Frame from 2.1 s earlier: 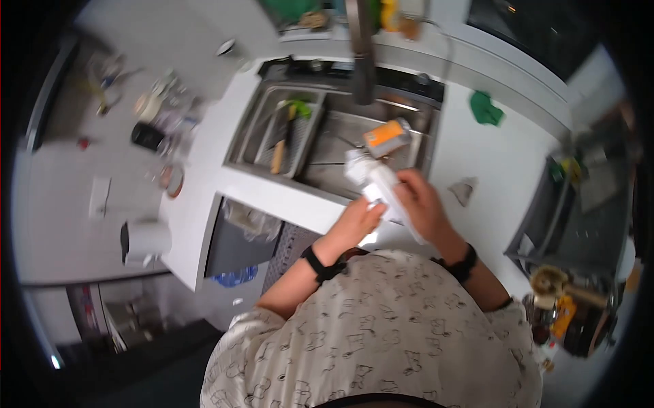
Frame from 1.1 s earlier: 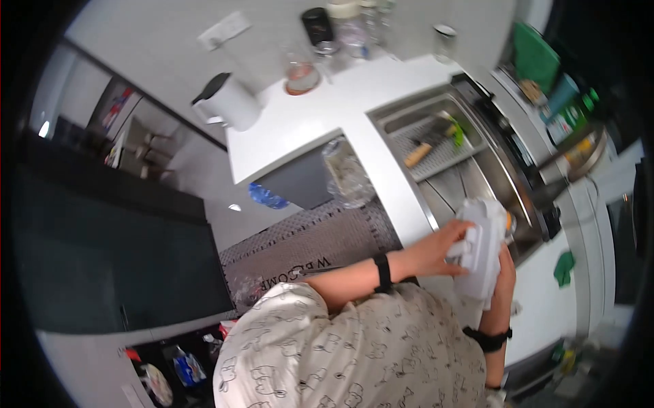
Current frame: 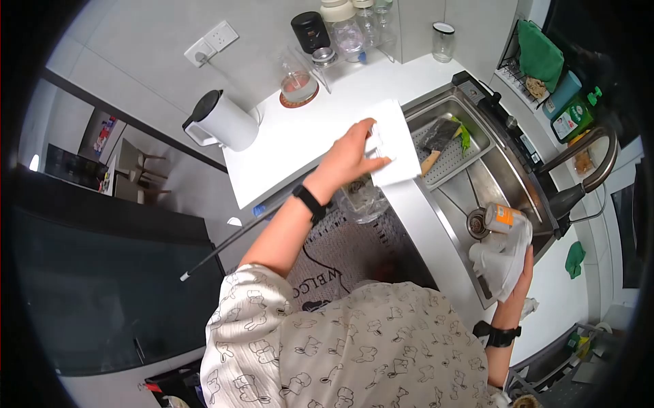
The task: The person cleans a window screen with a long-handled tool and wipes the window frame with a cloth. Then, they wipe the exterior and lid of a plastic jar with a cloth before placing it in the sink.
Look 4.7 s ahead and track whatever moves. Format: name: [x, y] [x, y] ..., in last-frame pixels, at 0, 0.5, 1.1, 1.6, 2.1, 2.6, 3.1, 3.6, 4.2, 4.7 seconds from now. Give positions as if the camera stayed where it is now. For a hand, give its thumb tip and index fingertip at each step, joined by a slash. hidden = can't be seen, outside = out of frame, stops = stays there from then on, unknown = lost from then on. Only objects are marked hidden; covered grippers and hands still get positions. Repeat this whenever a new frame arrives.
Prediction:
white cleaning wipe: [503, 257] [508, 325] [524, 348] [535, 332] [572, 312] [565, 284] [580, 308] [578, 265] [613, 304] [609, 277]
long-handled white cleaning tool: [386, 143] [392, 98] [395, 83] [408, 87] stops
green cloth: [574, 259] [574, 259] [574, 259] [574, 259] [574, 259] [576, 260] [555, 262] stops
left hand: [387, 159]/[373, 123] [389, 98]/[382, 78] [389, 89]/[388, 74] [392, 149]/[392, 130] [496, 284]/[498, 277] [571, 273]/[581, 269] [551, 261]/[558, 257] stops
right hand: [530, 247]/[516, 231] [521, 341]/[522, 331] [528, 348]/[532, 352] [539, 322]/[542, 337] [575, 302]/[579, 310] [564, 288]/[572, 279] [586, 304]/[586, 315] [573, 264]/[579, 260] [608, 302]/[613, 300] [606, 277]/[610, 276]

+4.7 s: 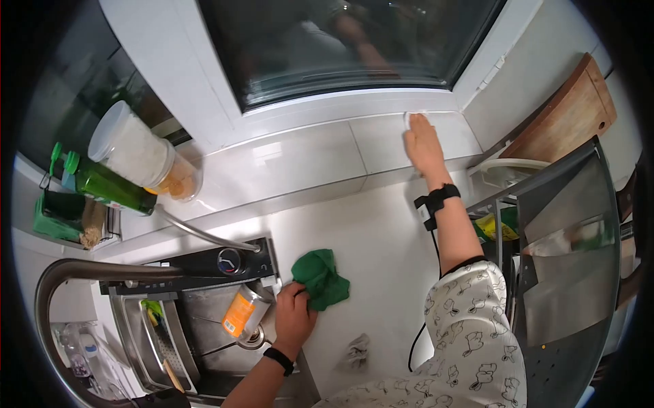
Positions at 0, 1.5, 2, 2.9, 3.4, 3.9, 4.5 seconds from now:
white cleaning wipe: [414, 121] [207, 184] [295, 106] [443, 87] [247, 109] [259, 104] [247, 114]
right hand: [411, 131]/[415, 116] [224, 202]/[207, 188] [317, 122]/[303, 107] [441, 98]/[436, 91] [251, 117]/[246, 109] [259, 109]/[256, 104] [248, 118]/[247, 112]

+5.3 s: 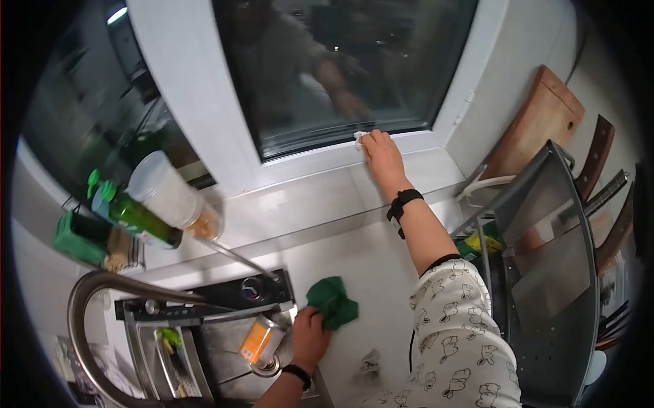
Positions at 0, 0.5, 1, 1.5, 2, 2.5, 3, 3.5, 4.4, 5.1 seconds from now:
white cleaning wipe: [362, 139] [431, 129] [430, 130] [426, 132] [419, 133] [415, 196] [351, 379] [368, 370] [265, 133] [277, 154]
left hand: [326, 327]/[321, 317] [325, 326]/[322, 316] [325, 326]/[322, 318] [325, 326]/[322, 317] [327, 326]/[322, 316] [318, 321]/[315, 312] [300, 366]/[314, 362] [347, 380]/[338, 375] outside outside/[95, 396]
right hand: [367, 148]/[363, 143] [436, 136]/[433, 131] [433, 135]/[432, 130] [432, 131]/[432, 125] [423, 130]/[423, 128] [420, 156]/[409, 172] [344, 365]/[321, 362] [362, 335]/[346, 339] [270, 153]/[269, 137] [294, 163]/[287, 157]

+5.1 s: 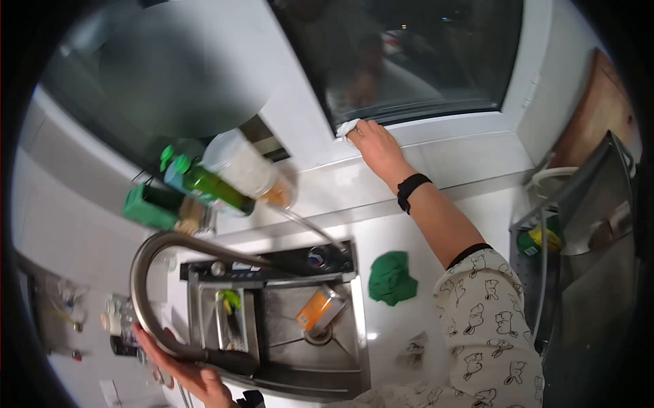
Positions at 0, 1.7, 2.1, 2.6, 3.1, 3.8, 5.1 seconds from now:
white cleaning wipe: [347, 130] [538, 80] [527, 107] [497, 135] [500, 128] [347, 159] [508, 195]
left hand: [198, 365]/[138, 334] [190, 333]/[138, 322] [193, 335]/[141, 324] [212, 330]/[147, 319] [201, 326]/[141, 317] [184, 333]/[141, 318] [193, 337]/[146, 324]
right hand: [364, 138]/[358, 132] [540, 81]/[541, 84] [529, 113]/[527, 114] [490, 147]/[488, 137] [501, 143]/[500, 131] [362, 173]/[348, 161] [508, 207]/[511, 192]

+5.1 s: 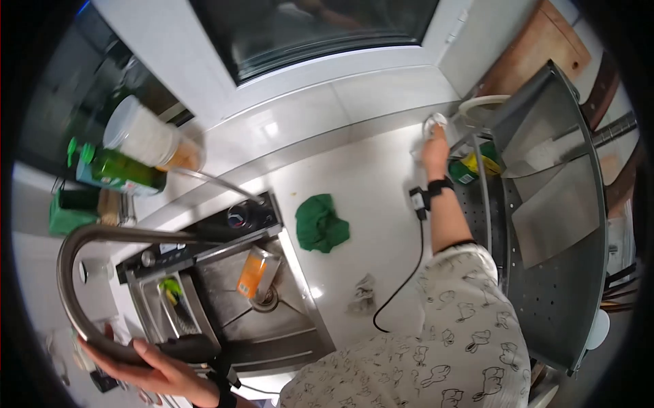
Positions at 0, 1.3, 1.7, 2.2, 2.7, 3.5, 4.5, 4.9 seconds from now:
white cleaning wipe: [433, 126] [366, 141] [372, 141] [290, 170] [258, 180] [316, 159] [329, 293] [414, 215]
green cloth: [322, 223] [322, 223] [322, 223] [322, 223] [322, 223] [319, 223] [266, 354] [315, 364]
left hand: [126, 341]/[84, 342] [127, 334]/[84, 332] [126, 336]/[83, 337] [126, 335]/[84, 337] [133, 337]/[88, 343] [316, 249]/[313, 230] [260, 369]/[257, 365] [305, 367]/[299, 358]
right hand: [434, 138]/[436, 123] [362, 151]/[360, 141] [373, 148]/[371, 140] [294, 172]/[292, 167] [272, 185]/[261, 182] [324, 164]/[316, 159] [335, 283]/[324, 284] [403, 228]/[404, 227]

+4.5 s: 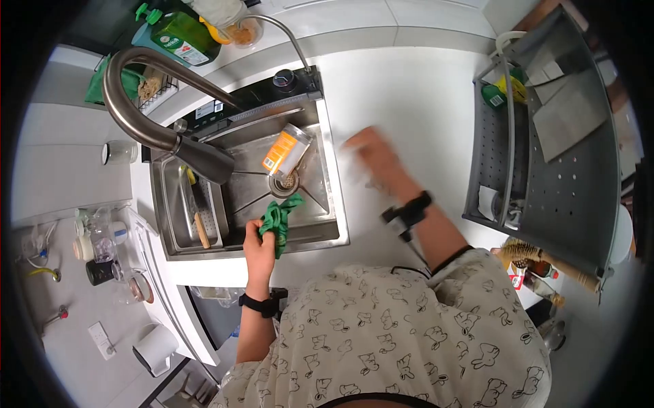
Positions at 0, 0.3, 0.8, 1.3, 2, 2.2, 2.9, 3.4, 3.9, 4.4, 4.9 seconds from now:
white cleaning wipe: [358, 158] [447, 114] [460, 139] [435, 75] [390, 133] [316, 175] [353, 265] [365, 274] [355, 293] [339, 274] [345, 296]
green cloth: [278, 220] [327, 235] [381, 230] [362, 221] stops
plastic jar with orange label: [286, 151] [286, 151] [286, 151] [286, 151] [287, 183] [297, 199] [364, 261] [361, 274] [356, 275] [357, 274] [360, 271]
crumpled dirty gray wipe: [386, 175] [386, 175] [392, 207] [387, 203] stops
left hand: [268, 231]/[266, 226] [317, 229]/[314, 218] [380, 219]/[384, 206] [267, 180]/[253, 172] [267, 199]/[274, 184] [294, 243]/[275, 187] [349, 284]/[343, 239] [357, 308]/[333, 256] [357, 303]/[331, 264] [358, 302]/[331, 261] [361, 295]/[332, 257]
right hand: [365, 150]/[355, 146] [435, 122]/[435, 125] [450, 140]/[454, 135] [435, 94]/[426, 81] [399, 128]/[389, 120] [338, 171]/[318, 157] [345, 258]/[349, 242] [362, 272]/[364, 264] [365, 294]/[352, 289] [352, 278]/[338, 272] [357, 299]/[343, 294]

